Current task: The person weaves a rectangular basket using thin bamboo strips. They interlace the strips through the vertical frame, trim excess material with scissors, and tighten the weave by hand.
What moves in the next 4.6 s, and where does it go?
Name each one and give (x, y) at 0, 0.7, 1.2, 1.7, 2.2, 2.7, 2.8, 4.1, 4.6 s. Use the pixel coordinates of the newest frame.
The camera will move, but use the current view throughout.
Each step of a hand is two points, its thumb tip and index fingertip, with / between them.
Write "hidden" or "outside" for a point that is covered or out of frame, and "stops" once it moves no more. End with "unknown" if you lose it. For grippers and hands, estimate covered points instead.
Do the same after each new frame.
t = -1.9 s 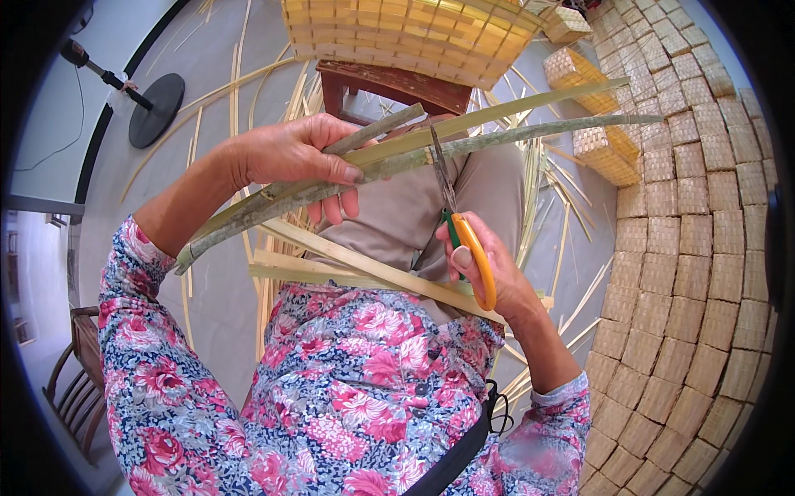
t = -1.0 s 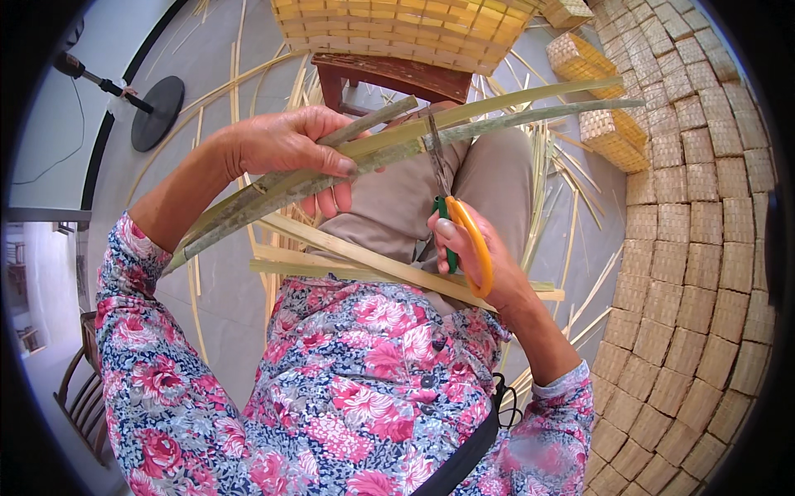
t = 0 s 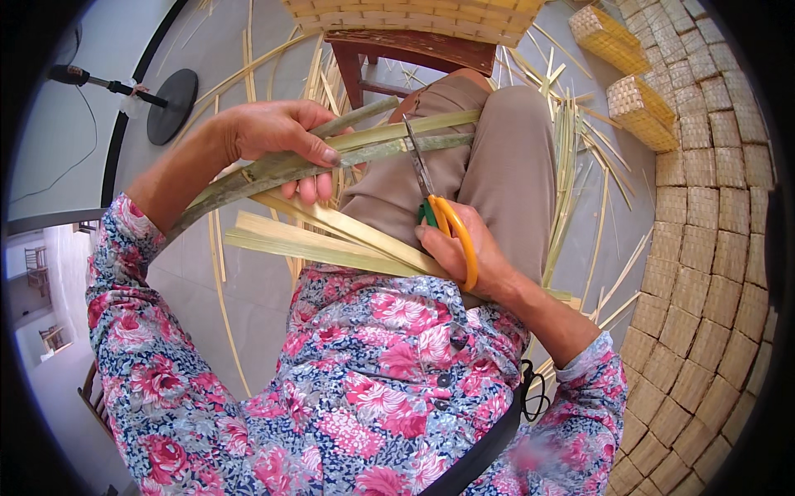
scissors with orange and green handles: (432, 203) (433, 198) (430, 188) (662, 214) (589, 288) (530, 331) (530, 331) hidden hidden
bunch of green bamboo strips: (335, 149) (299, 170) (278, 107) (356, 134) (353, 103) (434, 206) (436, 214) (390, 232) (417, 237)
left hand: (337, 159)/(345, 165) (345, 164)/(355, 169) (350, 80)/(370, 85) (484, 118)/(454, 129) (424, 109)/(421, 115) (293, 193)/(303, 198) (293, 196)/(305, 204) (250, 174)/(249, 189) (518, 210)/(521, 192)
right hand: (427, 234)/(438, 236) (417, 224)/(436, 232) (411, 212)/(439, 217) (633, 221)/(635, 227) (508, 284)/(512, 277) (604, 304)/(605, 301) (634, 257)/(636, 246) (425, 240)/(438, 243) (412, 250)/(419, 219)

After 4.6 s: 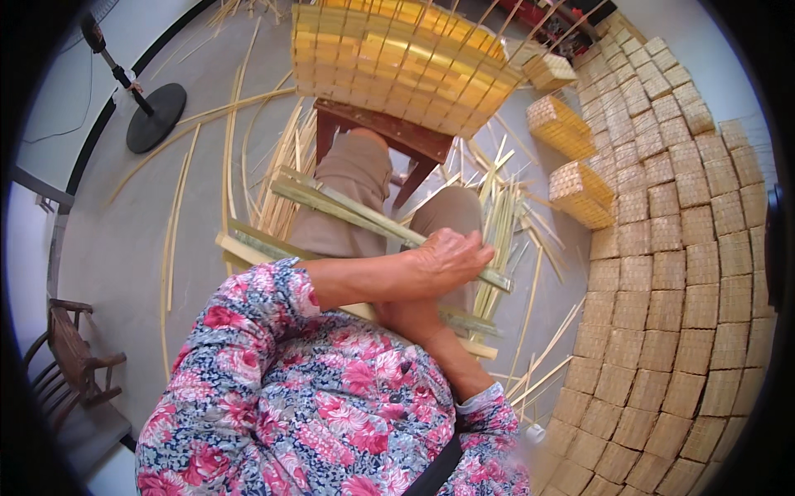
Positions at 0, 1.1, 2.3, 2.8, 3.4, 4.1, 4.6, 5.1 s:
flat green bamboo strip: hidden (400, 224) (619, 74) (637, 95) (633, 119) (642, 130) (710, 83) (522, 76)
left hand: (468, 264)/(473, 249) (311, 191)/(318, 187) outside outside (467, 22)/outside (524, 77)/(535, 72) (493, 122)/(536, 128) (479, 122)/(513, 122)
right hand: (371, 289)/(380, 262) (485, 255)/(484, 250) (542, 90)/(539, 86) (526, 111)/(523, 113) (507, 114)/(508, 115) (519, 115)/(519, 113) (537, 118)/(535, 108) (540, 109)/(534, 101)

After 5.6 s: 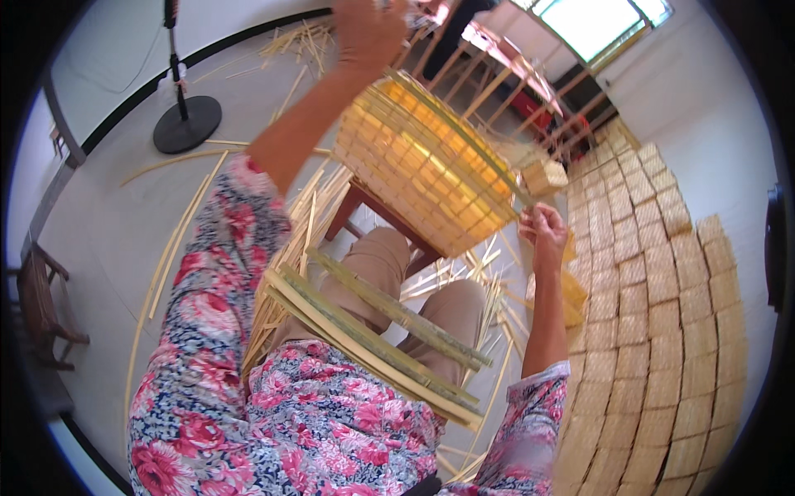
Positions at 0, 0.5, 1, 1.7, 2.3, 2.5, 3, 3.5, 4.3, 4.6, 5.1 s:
flat green bamboo strip: (466, 134) (493, 155) (452, 147) (471, 155) (461, 160) (462, 159) (454, 154) (458, 151) (464, 166) (465, 175) hidden
left hand: outside (441, 105)/(443, 97) (425, 121)/(438, 117) (418, 108)/(420, 105) (467, 153)/(472, 151) (467, 151)/(472, 152) (408, 84)/(403, 64) (467, 83)/(457, 75) (522, 151)/(531, 141) (536, 181)/(555, 161) (549, 189)/(533, 187)
right hand: (538, 209)/(534, 207) (532, 205)/(530, 202) (522, 216)/(520, 214) (538, 227)/(536, 223) (529, 222)/(527, 218) (528, 218)/(527, 214) (532, 219)/(528, 216) (526, 217)/(519, 216) (525, 212)/(510, 213) (526, 211)/(511, 214) (495, 344)/(492, 337)

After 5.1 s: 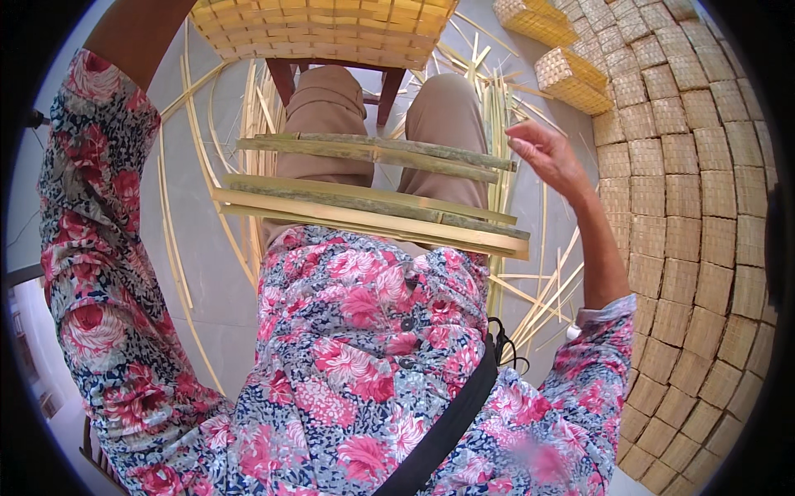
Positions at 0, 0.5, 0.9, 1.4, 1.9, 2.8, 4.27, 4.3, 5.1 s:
flat green bamboo strip: (379, 192) (379, 192) (359, 190) (567, 60) outside outside outside outside hidden
left hand: outside outside outside outside outside outside outside outside (260, 215)/(265, 192)
right hand: (509, 143)/(505, 136) (495, 167)/(498, 146) (484, 176)/(486, 171) (600, 187)/(594, 190) outside outside outside outside (484, 247)/(488, 230)

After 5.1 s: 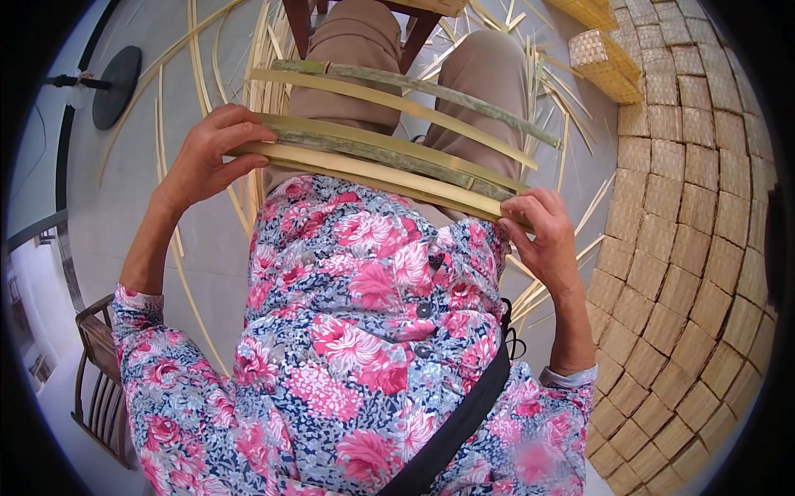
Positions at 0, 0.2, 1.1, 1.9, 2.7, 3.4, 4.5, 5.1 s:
long yellowish bamboo strip: (379, 182) (383, 182) (416, 18) (706, 62) hidden hidden hidden hidden
left hand: (260, 164)/(267, 138) (260, 156)/(262, 144) outside unknown
right hand: (506, 224)/(513, 208) (506, 222)/(512, 207) (575, 167)/(561, 178) (587, 23)/(581, 7) outside outside outside outside

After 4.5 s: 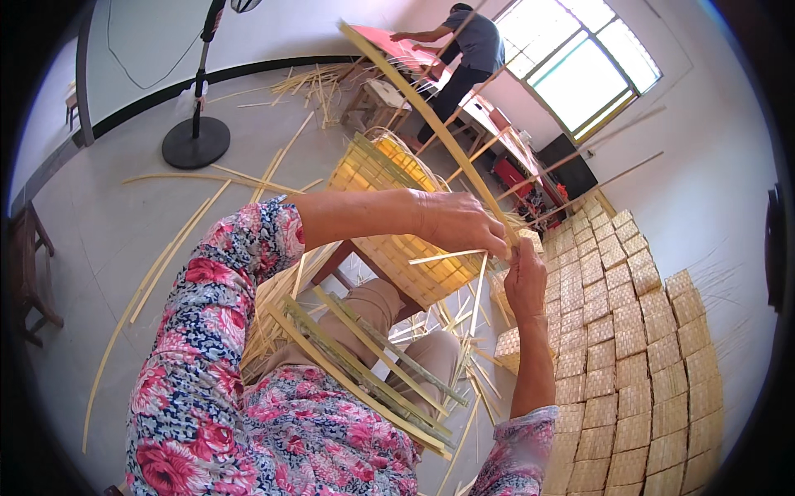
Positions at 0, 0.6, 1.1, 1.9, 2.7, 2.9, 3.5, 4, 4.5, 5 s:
long yellowish bamboo strip: (437, 124) (443, 184) (457, 196) (440, 184) (448, 199) (449, 204) (449, 218) (484, 274) (448, 204) (440, 193)
unfinished rectangular bamboo basket: (407, 223) (407, 223) (407, 223) (407, 223) (420, 230) (423, 233) (425, 235) (422, 239) (424, 231) (423, 225)
left hand: (482, 252)/(500, 254) (429, 68)/(428, 42) (423, 195)/(457, 177) (422, 195)/(447, 185) (482, 257)/(484, 251) (488, 261)/(483, 256) (487, 271)/(483, 265) (491, 267)/(485, 263) (477, 259)/(500, 261) (481, 276)/(503, 247)
right hand: (517, 258)/(516, 251) (513, 262)/(509, 262) (515, 264)/(512, 261) (509, 274)/(509, 271) (495, 276)/(492, 267) (499, 278)/(492, 269) (503, 284)/(477, 264) (492, 273)/(473, 264) (497, 268)/(479, 259) (492, 265)/(477, 264)

